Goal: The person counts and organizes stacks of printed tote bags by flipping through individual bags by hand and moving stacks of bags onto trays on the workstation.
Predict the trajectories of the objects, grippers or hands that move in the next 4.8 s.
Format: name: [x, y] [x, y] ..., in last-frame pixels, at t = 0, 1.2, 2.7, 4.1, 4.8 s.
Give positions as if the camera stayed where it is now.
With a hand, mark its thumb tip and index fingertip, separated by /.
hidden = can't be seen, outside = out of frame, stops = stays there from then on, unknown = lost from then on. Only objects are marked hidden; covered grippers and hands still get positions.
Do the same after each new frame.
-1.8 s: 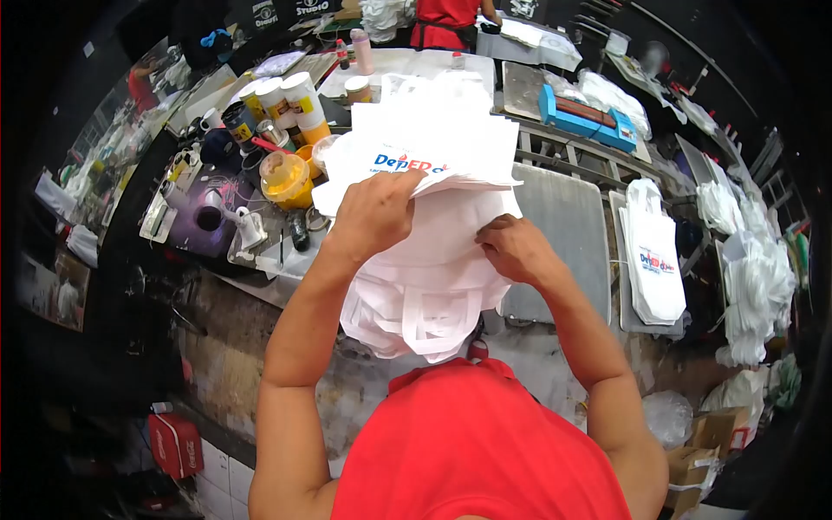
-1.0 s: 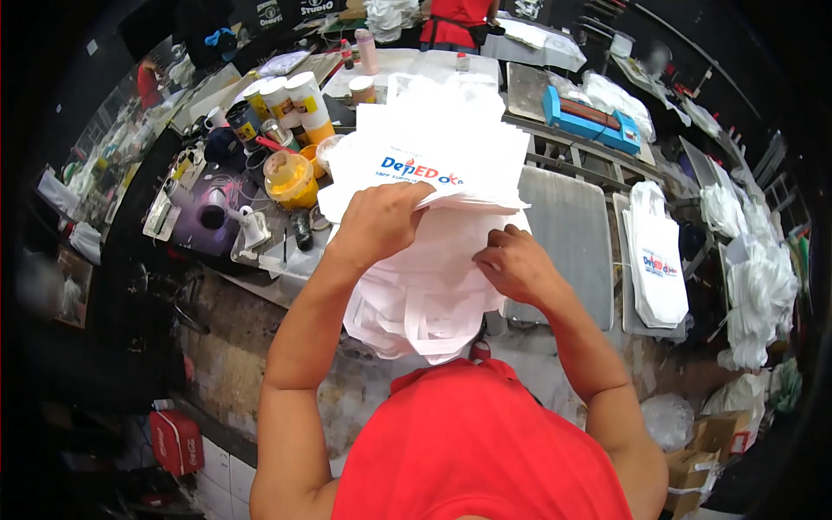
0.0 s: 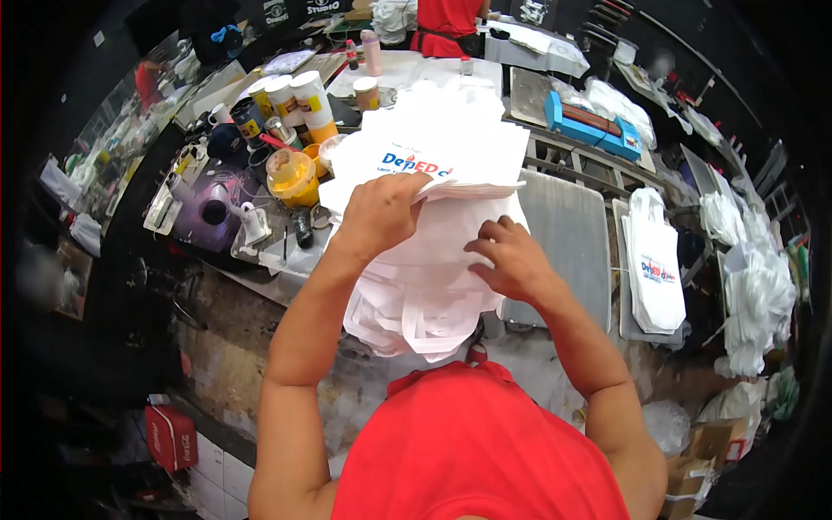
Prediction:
stack of white printed tote bags: [433, 146] [430, 147] [428, 156] [416, 178] [421, 164]
single white tote bag: [435, 253] [438, 250] [654, 202] [415, 170] hidden
left hand: [421, 195]/[427, 181] [413, 192]/[420, 172] [413, 216]/[430, 200] [397, 242]/[407, 233] [394, 233]/[405, 193]
right hand: [477, 257]/[475, 250] [498, 260]/[488, 241] [759, 225]/[761, 210] [488, 236]/[470, 214] [538, 222]/[544, 215]

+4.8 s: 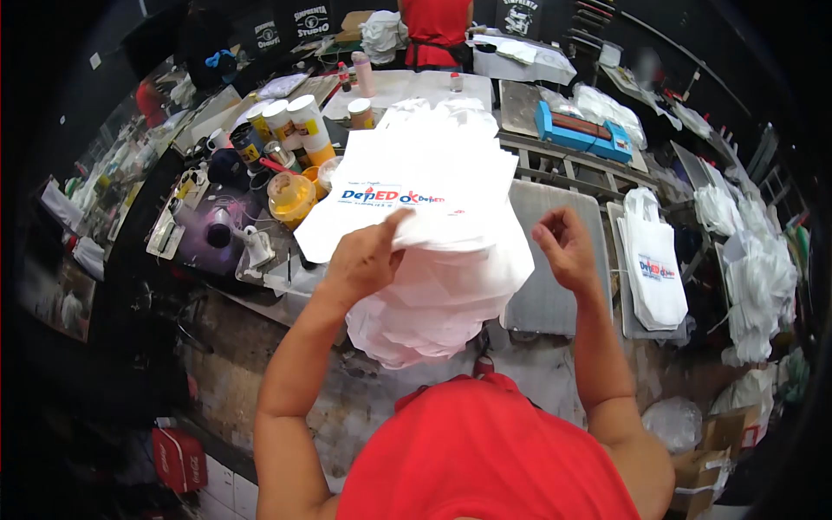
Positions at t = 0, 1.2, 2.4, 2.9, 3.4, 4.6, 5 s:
stack of white printed tote bags: [419, 182] [436, 166] [440, 169] [437, 170] [434, 168] [427, 174] [425, 173]
left hand: [396, 249]/[405, 210] [407, 214]/[409, 190] [427, 220]/[425, 197] [419, 220]/[424, 195] [417, 218]/[418, 191] [414, 230]/[420, 204] [412, 226]/[420, 200]
right hand: [532, 229]/[538, 222] [515, 238]/[511, 222] [480, 216]/[483, 209] [491, 247]/[488, 241] [500, 271]/[494, 253] [484, 261]/[481, 257] [488, 272]/[492, 257]

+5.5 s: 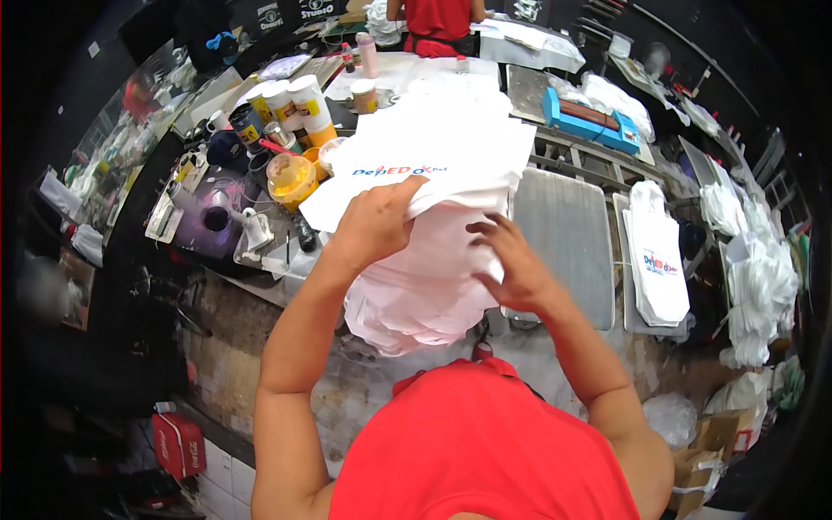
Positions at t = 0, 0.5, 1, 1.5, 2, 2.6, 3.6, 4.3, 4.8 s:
left hand: [404, 214]/[417, 180] [407, 219]/[426, 190] [414, 202]/[430, 177] [431, 228]/[435, 190] [431, 222]/[431, 178] [419, 198]/[424, 170] [415, 201]/[425, 176] [429, 211]/[425, 175] [414, 201]/[428, 174]
right hand: [479, 259]/[473, 242] [473, 265]/[467, 256] [479, 263]/[474, 252] [481, 221]/[481, 216] [488, 213]/[488, 210] [483, 222]/[499, 214] [478, 265]/[470, 255] [491, 217]/[492, 217] [482, 271]/[470, 258]

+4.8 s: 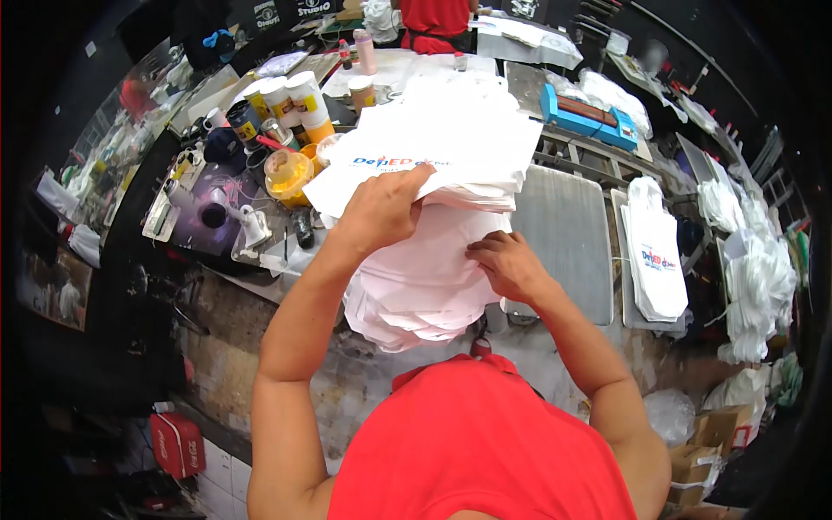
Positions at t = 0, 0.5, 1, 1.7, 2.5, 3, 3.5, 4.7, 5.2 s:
stack of white printed tote bags: [434, 147] [431, 147] [433, 143] [434, 147] [426, 192] [428, 187] [468, 87] [582, 275] [652, 169]
left hand: [415, 195]/[428, 168] [416, 208]/[427, 177] [416, 190]/[428, 162] [425, 200]/[428, 160] [444, 280]/[461, 257] [443, 292]/[458, 263] [358, 100]/[341, 74] [558, 259]/[545, 260] [612, 180]/[599, 156]
right hand: [482, 265]/[470, 253] [491, 231]/[485, 227] [494, 252]/[485, 240] [489, 197]/[489, 197] [489, 139]/[483, 156] [482, 158]/[481, 161] [590, 37]/outside [612, 272]/[604, 276] [680, 208]/[679, 196]

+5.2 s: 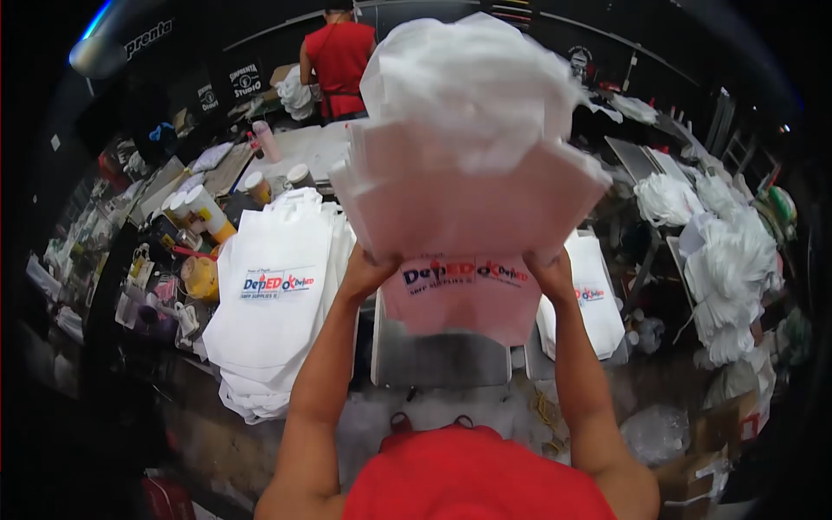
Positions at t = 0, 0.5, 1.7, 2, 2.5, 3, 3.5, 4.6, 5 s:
stack of white printed tote bags: [465, 214] [468, 271] [461, 293] [461, 277] [448, 320] [444, 316] [453, 219] [600, 317] [698, 336]
left hand: [399, 250]/[389, 225] [405, 295]/[404, 275] [389, 277]/[388, 265] [398, 266]/[396, 255] [407, 284]/[393, 288] [405, 318]/[403, 318] [404, 265]/[396, 236] [528, 273]/[537, 229] [680, 274]/[676, 237]
right hand: [524, 249]/[529, 231] [526, 299]/[524, 276] [518, 302]/[518, 274] [520, 275]/[519, 257] [484, 296]/[497, 294] [479, 319]/[489, 309] [497, 257]/[509, 233] [619, 289]/[616, 272] [691, 272]/[686, 265]

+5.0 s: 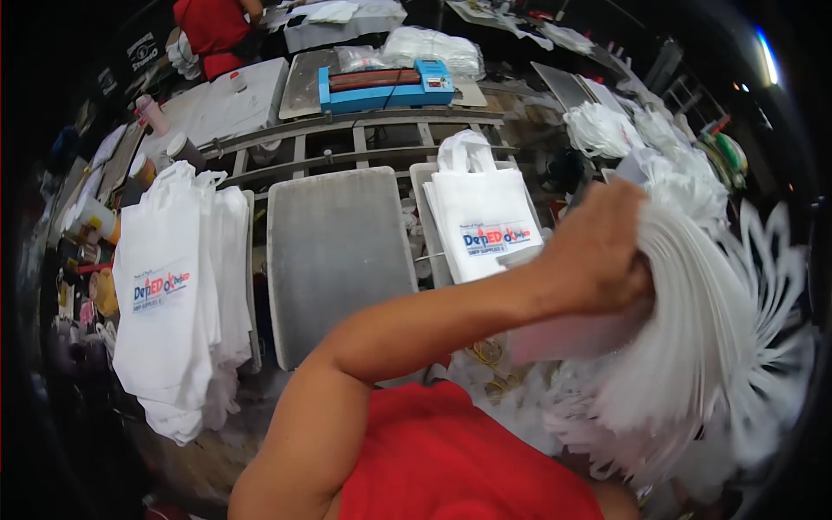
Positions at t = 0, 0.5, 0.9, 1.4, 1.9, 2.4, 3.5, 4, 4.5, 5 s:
stack of white printed tote bags: [657, 325] [499, 231] [495, 233] [494, 233] [491, 224] stops
stack of white printed tote bags: [162, 289] [162, 289] [162, 289] [162, 289] [162, 289] [162, 289] [145, 292] [149, 283] stops
left hand: [643, 256]/[641, 201] [465, 223]/[447, 231] [455, 228]/[445, 233] [460, 247]/[448, 255] [447, 272]/[431, 260] [154, 379]/[140, 359] [130, 368]/[125, 355] [125, 360]/[123, 349] [123, 355]/[119, 342] [121, 356]/[118, 343]
right hand: [642, 227]/[635, 216] [539, 221]/[536, 220] [534, 218]/[533, 214] [537, 238]/[534, 240] [572, 219]/[567, 217] [307, 287]/[299, 279] [137, 340]/[132, 331] [158, 343]/[157, 345] [166, 359]/[155, 354] [165, 352]/[154, 346]

